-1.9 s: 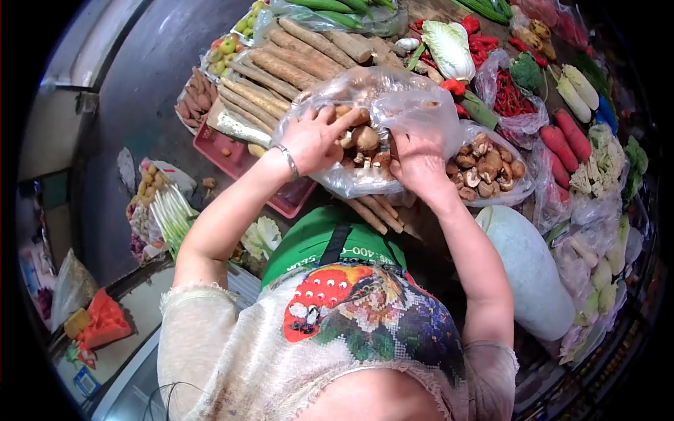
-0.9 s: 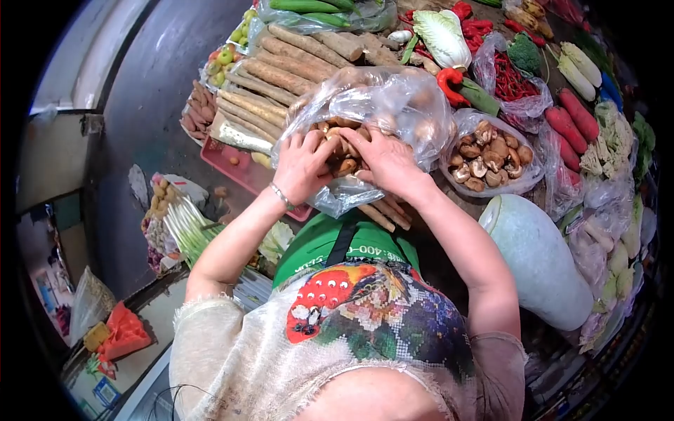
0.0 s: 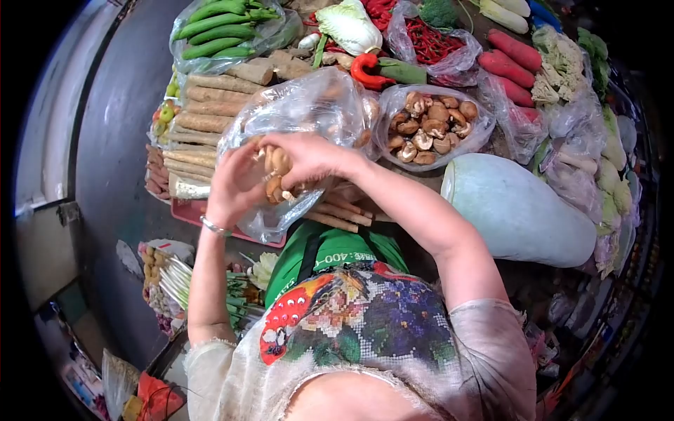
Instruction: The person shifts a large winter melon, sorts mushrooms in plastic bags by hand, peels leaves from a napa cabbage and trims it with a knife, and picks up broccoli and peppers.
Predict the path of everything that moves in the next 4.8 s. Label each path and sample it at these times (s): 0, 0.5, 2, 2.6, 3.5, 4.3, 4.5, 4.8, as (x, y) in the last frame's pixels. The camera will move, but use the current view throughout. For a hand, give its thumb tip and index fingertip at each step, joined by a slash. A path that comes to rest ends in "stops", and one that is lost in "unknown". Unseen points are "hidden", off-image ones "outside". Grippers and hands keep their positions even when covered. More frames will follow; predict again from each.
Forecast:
large clear plastic bag of mushrooms: (297, 137) (297, 137) (297, 137) (278, 147) (289, 142) (295, 139) (298, 136) (300, 137)
handful of brown mushrooms: (277, 172) (415, 116) (422, 122) stops
few brown mushrooms: hidden hidden hidden hidden (314, 143) (308, 148) (315, 150) (327, 129)
left hand: (264, 185)/(256, 143) (416, 127)/(399, 69) (410, 180)/(426, 149) (276, 206)/(255, 163) (318, 190)/(318, 159) (334, 198)/(332, 181) (337, 199)/(339, 176) (337, 200)/(338, 182)
right hand: (284, 186)/(261, 145) (436, 130)/(399, 81) (479, 120)/(473, 113) (304, 142)/(288, 128) (346, 168)/(321, 148) (326, 150)/(304, 134) (332, 156)/(305, 130) (342, 143)/(320, 117)

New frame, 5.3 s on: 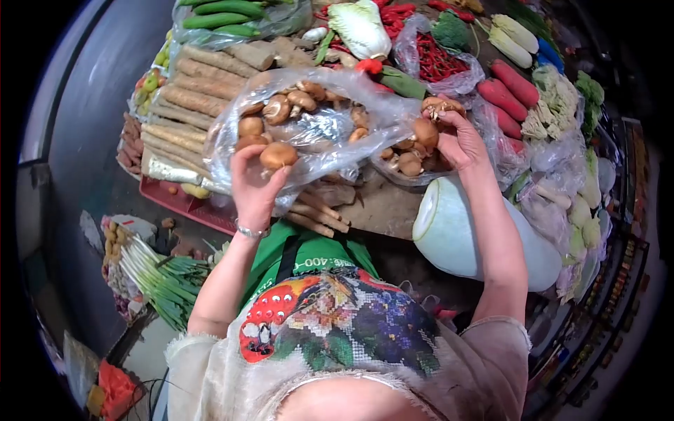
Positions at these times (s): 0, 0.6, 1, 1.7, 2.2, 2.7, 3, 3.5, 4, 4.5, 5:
large clear plastic bag of mushrooms: (300, 126) (303, 129) (303, 129) (303, 129) (297, 128) (291, 128) (288, 131) (286, 128) (285, 129) (304, 134) (284, 169)
small open bag of mushrooms: (413, 151) (413, 151) (438, 141) (428, 140) (417, 144) stops
round brown mushroom: (278, 157) (445, 172) (443, 158) (443, 158) (443, 158) (443, 158) (443, 158) (443, 158) (443, 158) hidden hidden
short green gourd piece: (402, 82) (402, 82) (402, 82) (402, 82) (394, 78) (477, 76) (487, 169) stops
napa cabbage: (360, 28) (360, 28) (360, 28) (360, 28) (360, 28) (360, 28) (360, 28) (358, 27) (467, 27) (515, 157) (462, 196)
left hand: (287, 170)/(264, 149) (441, 184)/(456, 162) (438, 163)/(455, 132) (439, 157)/(444, 129) (357, 147)/(359, 120) (350, 149)/(356, 122) (353, 149)/(357, 122) (357, 151)/(357, 125) (357, 152)/(359, 125) (389, 179)/(407, 143) (460, 220)/(470, 189)
right hand: (440, 114)/(440, 95) (446, 157)/(434, 122) (476, 144)/(467, 127) (481, 127)/(480, 119) (401, 92)/(402, 76) (478, 96)/(481, 68) (481, 107)/(483, 83) (360, 41)/(372, 23) (522, 50)/(479, 33) (554, 194)/(521, 164) (504, 242)/(463, 237)

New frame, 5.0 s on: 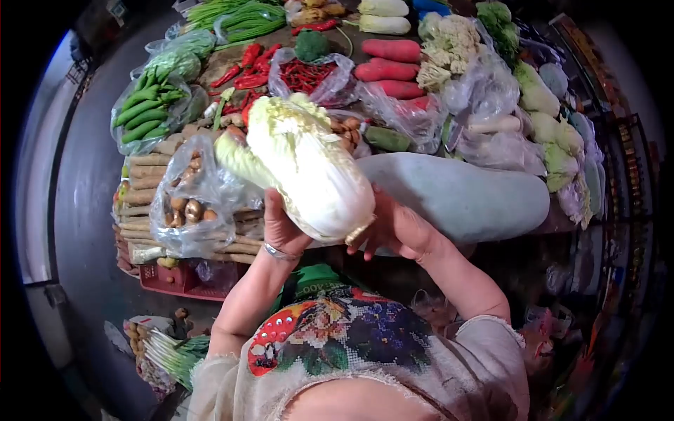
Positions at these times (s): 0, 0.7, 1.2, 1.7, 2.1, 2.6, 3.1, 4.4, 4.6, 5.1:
napa cabbage: (309, 168) (346, 171) (306, 201) (282, 176) (292, 194) (308, 285) (400, 331) (429, 338) (433, 342) (440, 346)
long steel knife: hidden hidden (450, 138) (508, 107) (417, 169) (460, 248) (523, 300) (461, 299) (479, 312) (497, 327)
left hand: (265, 184)/(311, 158) (355, 190)/(353, 158) (309, 237)/(311, 183) (323, 224)/(293, 165) (350, 282)/(343, 226) (257, 299)/(293, 286) (394, 288)/(409, 294) (427, 357)/(433, 318) (427, 360)/(440, 320) (433, 362)/(448, 326)
right hand: (375, 185)/(339, 205) (463, 136)/(461, 139) (449, 125)/(455, 132) (511, 123)/(513, 129) (417, 231)/(404, 219) (406, 276)/(408, 262) (465, 318)/(478, 307) (445, 354)/(447, 349) (458, 362)/(465, 356) (459, 366)/(462, 365)

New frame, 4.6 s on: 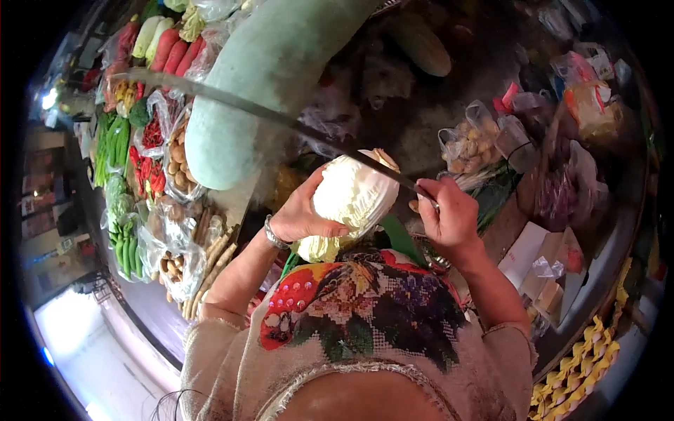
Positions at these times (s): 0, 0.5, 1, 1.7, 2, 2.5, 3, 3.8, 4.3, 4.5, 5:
napa cabbage: (353, 200) (367, 198) (376, 195) (379, 194) (378, 189) (364, 189) (279, 183) (197, 273) (190, 273) (180, 277) (157, 259)
long steel knife: (305, 128) (413, 105) (397, 134) (409, 155) (399, 135) (418, 146) (416, 99) (182, 196) (157, 201) stops
left hand: (348, 231)/(345, 166) (361, 228)/(364, 164) (375, 215)/(372, 167) (372, 209)/(369, 163) (371, 212)/(371, 159) (349, 220)/(350, 155) (260, 213)/(263, 158) (179, 276)/(182, 254) (176, 264)/(184, 245) (154, 275)/(164, 254) (158, 276)/(160, 253)
right hand: (419, 199)/(421, 184) (447, 198)/(451, 193) (446, 208)/(449, 202) (445, 220)/(447, 207) (447, 220)/(448, 207) (450, 226)/(453, 217) (434, 183)/(435, 184) (200, 225)/(194, 214) (184, 263)/(158, 230) (189, 264)/(163, 233) (176, 271)/(179, 244)

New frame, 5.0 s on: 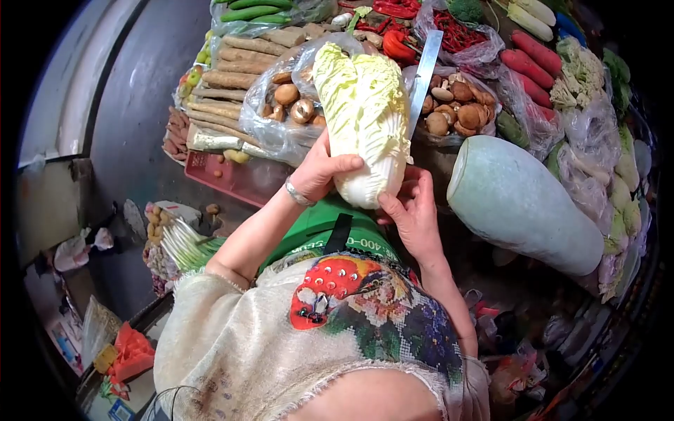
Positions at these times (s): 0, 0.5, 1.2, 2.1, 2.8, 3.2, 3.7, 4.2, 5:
napa cabbage: (365, 126) (379, 156) (385, 173) (401, 179) (432, 184) (475, 208) (540, 194) (628, 222) (626, 210)
left hand: (361, 161)/(363, 119) (370, 188)/(377, 150) (376, 217)/(380, 160) (382, 229)/(386, 164) (395, 240)/(407, 157) (406, 285)/(459, 201) (495, 274)/(504, 191) (526, 236)/(529, 186) (493, 250)/(493, 226)
right hand: (380, 196)/(400, 170) (383, 186)/(396, 170) (423, 164)/(426, 149) (462, 181)/(462, 185) (419, 258)/(428, 234) (446, 298)/(451, 214) (537, 282)/(546, 199) (607, 253)/(640, 230) (617, 232)/(640, 215)

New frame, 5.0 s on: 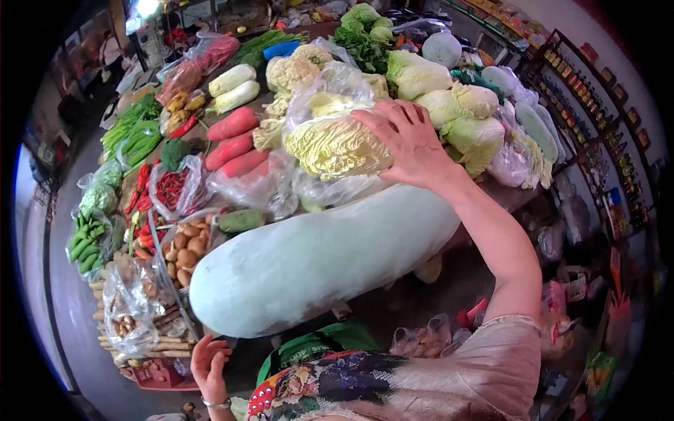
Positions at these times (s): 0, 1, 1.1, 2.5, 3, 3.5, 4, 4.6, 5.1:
napa cabbage: (342, 145) (438, 80) (438, 80) hidden hidden hidden hidden hidden hidden
broccoli head: (175, 154) (175, 154) (175, 154) (175, 154) (175, 154) (175, 154) (175, 154) (175, 151) (176, 115)
left hand: (220, 353)/(210, 335) (299, 357)/(284, 348) (300, 355)/(286, 346) (185, 388)/(182, 377) (148, 351)/(136, 335) (127, 282)/(118, 265) (129, 278)/(123, 265) stops
right hand: (386, 170)/(358, 116) (444, 91)/(448, 78) (444, 91)/(448, 77) (259, 258)/(251, 233) (197, 260)/(192, 244) (171, 276)/(170, 261) (163, 196)/(168, 184) (168, 158)/(189, 135) (177, 131)/(181, 104)

